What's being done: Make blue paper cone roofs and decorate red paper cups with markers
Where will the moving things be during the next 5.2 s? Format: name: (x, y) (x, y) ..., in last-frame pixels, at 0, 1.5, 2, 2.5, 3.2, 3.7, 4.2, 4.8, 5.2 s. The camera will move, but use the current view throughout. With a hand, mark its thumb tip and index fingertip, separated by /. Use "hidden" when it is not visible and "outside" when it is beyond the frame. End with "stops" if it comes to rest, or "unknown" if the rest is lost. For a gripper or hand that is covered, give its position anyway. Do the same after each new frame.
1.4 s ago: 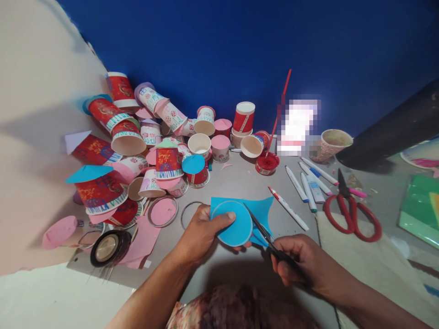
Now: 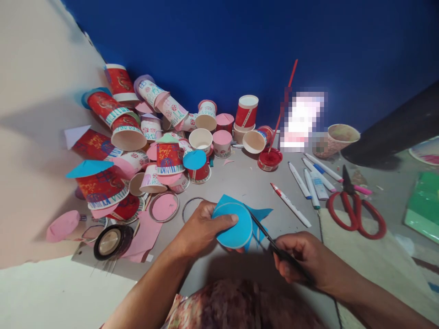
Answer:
blue paper circle: (233, 226) (232, 227) (233, 230) (232, 225) (235, 228) (233, 227) (232, 230) (231, 232) (229, 238)
left hand: (243, 216)/(242, 239) (241, 214)/(238, 235) (243, 218)/(233, 237) (239, 214)/(231, 230) (240, 215)/(226, 232) (239, 214)/(226, 232) (242, 212)/(229, 231) (241, 215)/(227, 232) (243, 222)/(231, 237)
right hand: (268, 270)/(279, 275) (271, 267)/(284, 276) (271, 272)/(280, 276) (271, 258)/(285, 272) (269, 264)/(281, 273) (271, 262)/(285, 273) (270, 271)/(283, 277) (272, 273)/(287, 279) (274, 275)/(287, 284)

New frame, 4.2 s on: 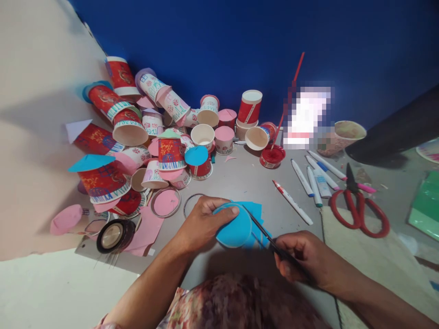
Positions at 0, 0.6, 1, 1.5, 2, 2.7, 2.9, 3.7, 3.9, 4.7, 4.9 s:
black-handled scissors: (272, 243) (273, 245) (273, 247) (272, 248) (272, 250) (272, 253) (271, 252) (273, 250) (274, 248) (273, 252) (273, 253)
blue paper circle: (233, 226) (233, 228) (231, 234) (230, 234) (229, 239) (229, 245) (230, 245) (231, 243) (232, 239) (231, 243) (231, 245)
left hand: (244, 208)/(231, 227) (243, 211)/(228, 228) (244, 218)/(232, 233) (243, 217)/(230, 230) (244, 222)/(230, 235) (246, 232)/(229, 241) (247, 232)/(228, 242) (244, 228)/(235, 240) (244, 223)/(234, 235) (244, 229)/(236, 238) (244, 230)/(234, 239)
right hand: (271, 266)/(283, 273) (273, 269)/(287, 275) (275, 271)/(288, 279) (275, 271)/(288, 279) (279, 278)/(288, 281) (277, 286)/(290, 284) (278, 284)/(288, 282) (273, 277)/(291, 282) (272, 275)/(293, 279) (273, 280)/(287, 283) (274, 282)/(292, 283)

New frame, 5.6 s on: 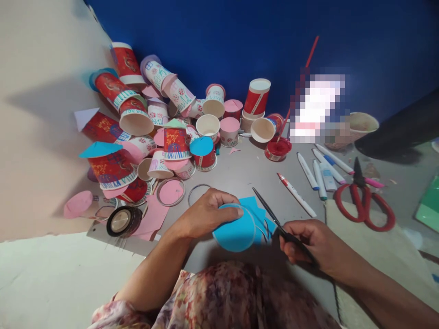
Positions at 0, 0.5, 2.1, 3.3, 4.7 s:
black-handled scissors: (281, 229) (277, 242) (282, 220) (282, 207) (278, 192)
blue paper circle: (235, 228) (235, 233) (243, 228) (218, 206) (258, 210)
left hand: (245, 213)/(235, 224) (248, 219)/(245, 226) (248, 215)/(252, 208) (234, 199)/(237, 201) (262, 190)/(262, 188)
right hand: (274, 247)/(286, 254) (269, 257)/(290, 259) (273, 231)/(281, 236) (277, 217)/(291, 223) (275, 198)/(289, 204)

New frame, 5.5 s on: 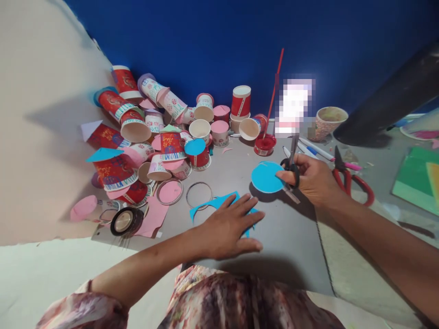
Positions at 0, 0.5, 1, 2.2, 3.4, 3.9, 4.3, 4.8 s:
black-handled scissors: (290, 164) (278, 176) (276, 169) (268, 175) (275, 175) stops
blue paper circle: (268, 177) (260, 195) (256, 191) (238, 178) (255, 190) (256, 192) stops
blue paper scraps: (218, 208) (136, 310) (173, 277) stops
left hand: (261, 245)/(265, 210) (160, 275)/(166, 278) (256, 189)/(249, 183) (240, 177)/(236, 175) (256, 193)/(255, 195) (258, 191)/(254, 199) (255, 191)/(252, 199) (258, 194)/(254, 200)
right hand: (273, 174)/(283, 169) (265, 191)/(272, 183) (264, 180)/(269, 181) (275, 182)/(267, 171) (258, 189)/(259, 184) (257, 191)/(258, 184) (254, 197)/(262, 201) (257, 200)/(261, 205)

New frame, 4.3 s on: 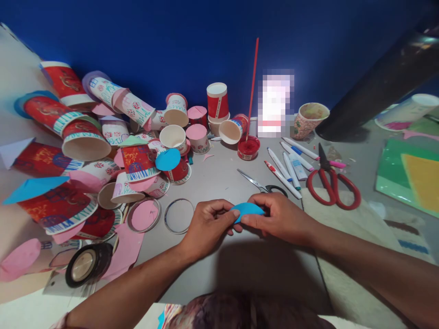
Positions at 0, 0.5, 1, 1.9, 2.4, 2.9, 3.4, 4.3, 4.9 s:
black-handled scissors: (263, 188) (263, 188) (263, 188) (263, 188) (263, 188) (261, 189) (263, 187) (248, 211) (247, 212)
blue paper circle: (247, 212) (246, 213) (245, 214) (245, 214) (238, 205) (240, 220) (224, 201) (208, 185) (215, 188)
left hand: (242, 211)/(241, 219) (246, 215)/(242, 221) (244, 223)/(242, 227) (243, 222)/(242, 226) (238, 212)/(236, 203) (239, 224)/(236, 205) (224, 198)/(218, 200) (208, 183)/(209, 185) (213, 187)/(209, 176)
right hand: (242, 218)/(251, 221) (246, 220)/(251, 225) (251, 221)/(246, 217) (254, 220)/(240, 210) (257, 206)/(250, 207) (268, 193)/(264, 194) (272, 194)/(277, 195) (246, 229)/(259, 227) (244, 228)/(263, 226)

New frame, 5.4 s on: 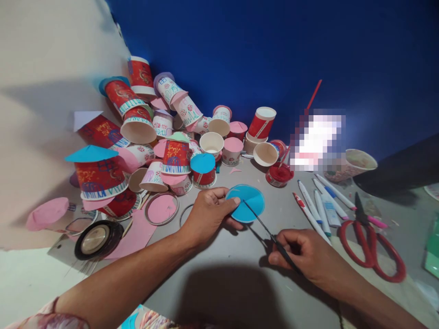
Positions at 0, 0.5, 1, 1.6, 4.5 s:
black-handled scissors: (274, 239) (275, 241) (274, 242) (275, 244) (275, 195)
blue paper circle: (246, 203) (244, 205) (244, 206) (240, 204) (253, 229)
left hand: (247, 198)/(243, 203) (249, 199)/(251, 210) (248, 201)/(250, 211) (245, 199)/(245, 209) unknown
right hand: (264, 256)/(289, 262) (266, 261)/(284, 266) (266, 262)/(285, 267) (265, 261)/(287, 260) (270, 237)/(279, 243)

